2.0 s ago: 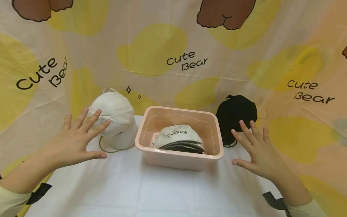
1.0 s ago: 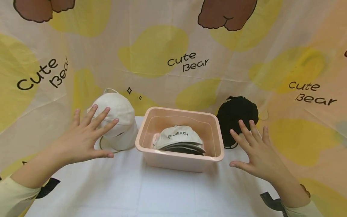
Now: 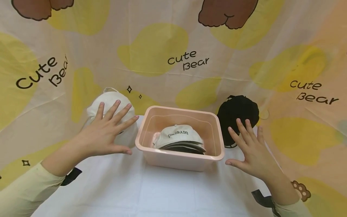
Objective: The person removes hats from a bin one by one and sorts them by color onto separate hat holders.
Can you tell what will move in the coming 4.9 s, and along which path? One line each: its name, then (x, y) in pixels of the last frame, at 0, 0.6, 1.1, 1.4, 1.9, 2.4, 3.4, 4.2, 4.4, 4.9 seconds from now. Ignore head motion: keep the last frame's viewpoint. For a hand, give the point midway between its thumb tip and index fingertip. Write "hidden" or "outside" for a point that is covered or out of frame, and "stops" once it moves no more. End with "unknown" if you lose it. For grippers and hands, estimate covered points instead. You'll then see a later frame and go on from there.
white Colorado baseball cap: (178, 134) (178, 134) (178, 134) (178, 134) (178, 134) (180, 132) (179, 131) (174, 119) (173, 114) (167, 105)
left hand: (133, 135) (145, 133) (160, 133) (166, 134) (171, 137) (170, 135) (166, 125) (155, 103) (150, 97) (135, 88)
right hand: (227, 146) (224, 144) (221, 144) (220, 144) (217, 147) stops

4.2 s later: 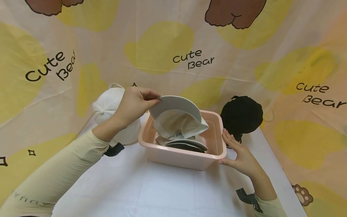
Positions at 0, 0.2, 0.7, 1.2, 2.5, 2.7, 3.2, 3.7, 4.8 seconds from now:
white Colorado baseball cap: (178, 117) (177, 111) (172, 102) (161, 79) (126, 69) (123, 74) (117, 89) (114, 102) (117, 112)
left hand: (159, 100) (155, 94) (140, 85) (124, 74) (92, 76) (90, 84) (86, 102) (81, 118) (90, 139)

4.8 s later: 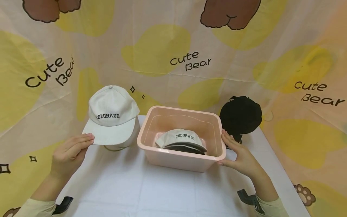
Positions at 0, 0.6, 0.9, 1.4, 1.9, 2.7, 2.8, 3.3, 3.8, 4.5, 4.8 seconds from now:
white Colorado baseball cap: (111, 115) (112, 123) (112, 123) (112, 110) stops
left hand: (88, 142) (90, 150) (91, 151) (92, 150) (102, 140) (139, 131) (143, 130) (165, 130) (181, 137) (185, 142) (183, 143)

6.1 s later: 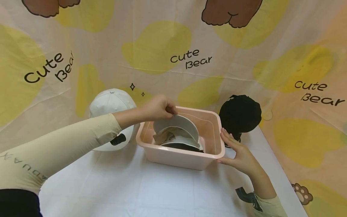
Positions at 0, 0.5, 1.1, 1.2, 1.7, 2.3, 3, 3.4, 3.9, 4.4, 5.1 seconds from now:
white Colorado baseball cap: (176, 128) (177, 121) (172, 107) (170, 104) (161, 89) (143, 72) (117, 74) (111, 79) (102, 86) (116, 93) (115, 105)
left hand: (172, 117) (169, 105) (155, 89) (152, 86) (137, 73) (113, 60) (88, 73) unknown

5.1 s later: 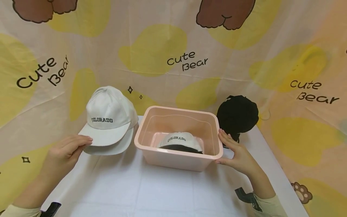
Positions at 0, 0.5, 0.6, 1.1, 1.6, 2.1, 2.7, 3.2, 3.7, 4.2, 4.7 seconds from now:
left hand: (87, 144) (86, 147) (84, 143) (91, 137) (89, 150) (91, 149) (107, 133) (135, 133) (156, 136) (171, 138) (174, 146)

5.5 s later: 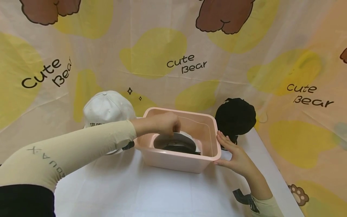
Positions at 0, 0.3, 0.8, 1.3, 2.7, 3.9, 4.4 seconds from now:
white Colorado baseball cap: (176, 138) (175, 133) (175, 128) (173, 123) (157, 82) (121, 76) (111, 86)
left hand: (170, 134) (170, 126) (166, 114) (161, 104) (122, 71) (91, 83) (80, 98)

